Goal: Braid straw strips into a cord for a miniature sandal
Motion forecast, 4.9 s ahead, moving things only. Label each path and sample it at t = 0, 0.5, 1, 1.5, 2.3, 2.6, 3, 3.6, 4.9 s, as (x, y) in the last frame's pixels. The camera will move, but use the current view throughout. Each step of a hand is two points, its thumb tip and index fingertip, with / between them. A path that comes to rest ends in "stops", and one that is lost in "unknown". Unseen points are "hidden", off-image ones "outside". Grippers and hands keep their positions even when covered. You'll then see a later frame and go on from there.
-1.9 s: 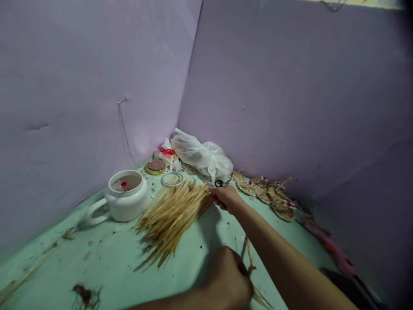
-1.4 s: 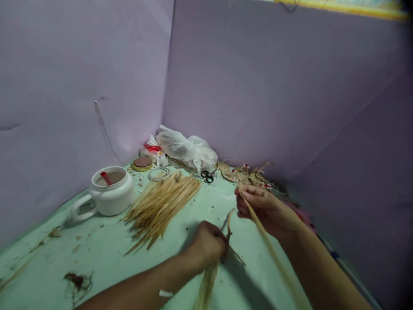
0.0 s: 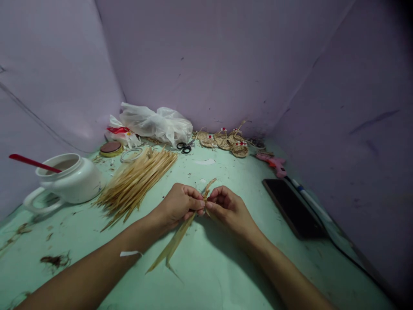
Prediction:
left hand: (206, 205)/(204, 205) (209, 203)/(204, 205) (208, 202)/(204, 204) (206, 204)/(205, 205) (201, 203)/(203, 210) (205, 227)/(212, 227) (203, 197)/(205, 203) (199, 207)/(195, 214) (202, 204)/(201, 206)
right hand: (206, 203)/(210, 201) (208, 202)/(207, 205) (211, 203)/(204, 203) (210, 202)/(207, 210) (208, 198)/(205, 204) (209, 197)/(207, 203) (205, 197)/(205, 204) (208, 207)/(205, 212) (206, 199)/(203, 197)

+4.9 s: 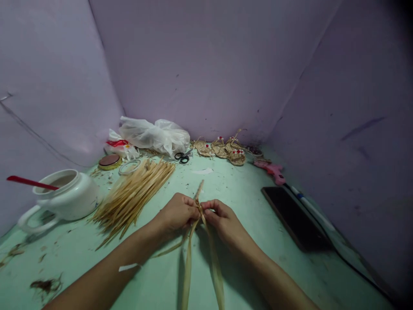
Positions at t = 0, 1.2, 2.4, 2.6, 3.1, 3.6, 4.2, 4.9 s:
braided straw cord: (198, 204) (206, 208) (192, 215) (203, 204) (200, 208) stops
left hand: (199, 217)/(198, 220) (206, 244)/(212, 234) unknown
right hand: (203, 212)/(200, 210) (204, 215)/(202, 219) (194, 225)/(194, 241) (201, 212)/(199, 221) (197, 215)/(202, 228) (197, 216)/(193, 224) (196, 225)/(194, 219) (202, 233)/(197, 234)

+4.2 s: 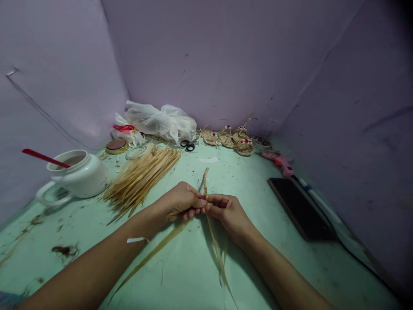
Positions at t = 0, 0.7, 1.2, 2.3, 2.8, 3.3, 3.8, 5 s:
braided straw cord: (206, 194) (204, 194) (203, 189) (213, 189) (216, 187) (205, 194) (207, 194) (236, 231)
left hand: (208, 205)/(204, 210) (200, 204)/(203, 206) (201, 200)/(202, 199) (207, 208)/(208, 208) (216, 205)/(218, 203) (204, 207)/(203, 213) (202, 206)/(204, 209) (227, 257)/(216, 256)
right hand: (202, 208)/(199, 202) (207, 215)/(202, 216) (210, 202)/(206, 203) (212, 199)/(210, 202) (213, 196)/(215, 201) (207, 204)/(207, 211) (210, 208)/(206, 213) (242, 172)/(237, 188)

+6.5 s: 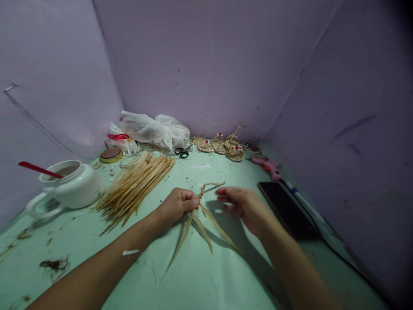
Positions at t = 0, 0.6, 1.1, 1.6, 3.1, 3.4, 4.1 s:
left hand: (203, 202)/(196, 210) (204, 214)/(198, 218) (198, 210)/(196, 218) (195, 195)/(199, 197) (196, 211)/(194, 211) (194, 213)/(196, 212) (196, 212)/(196, 218)
right hand: (228, 189)/(226, 189) (201, 213)/(205, 221) (204, 203)/(205, 210) (202, 200)/(204, 209) (202, 223)/(195, 221) (195, 230)/(191, 226) (201, 211)/(205, 216)

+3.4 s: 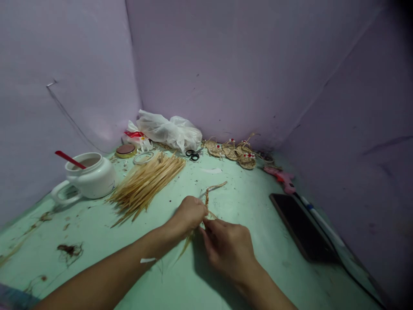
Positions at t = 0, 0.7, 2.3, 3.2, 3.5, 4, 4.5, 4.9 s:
braided straw cord: (207, 200) (213, 204) (208, 201) (219, 208) (232, 223) (236, 235) (238, 235) (214, 199)
right hand: (205, 234)/(201, 229) (211, 216)/(215, 222) (212, 214)/(208, 219) (230, 194)/(225, 200) (241, 193)/(236, 193) (242, 192)/(242, 199) (242, 186)/(239, 196) (209, 212)/(210, 220)

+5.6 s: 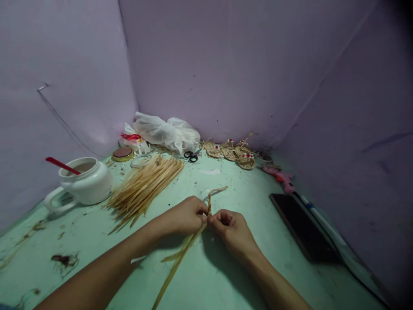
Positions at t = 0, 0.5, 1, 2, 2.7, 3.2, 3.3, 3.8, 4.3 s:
left hand: (203, 220)/(203, 228) (211, 237)/(216, 232) (211, 212)/(213, 222) unknown
right hand: (210, 219)/(213, 225) (212, 212)/(215, 219) (209, 212)/(214, 226) (207, 234)/(202, 235) (208, 221)/(213, 228) (210, 216)/(211, 222) (210, 216)/(212, 221) (213, 212)/(217, 219) (209, 214)/(213, 221)

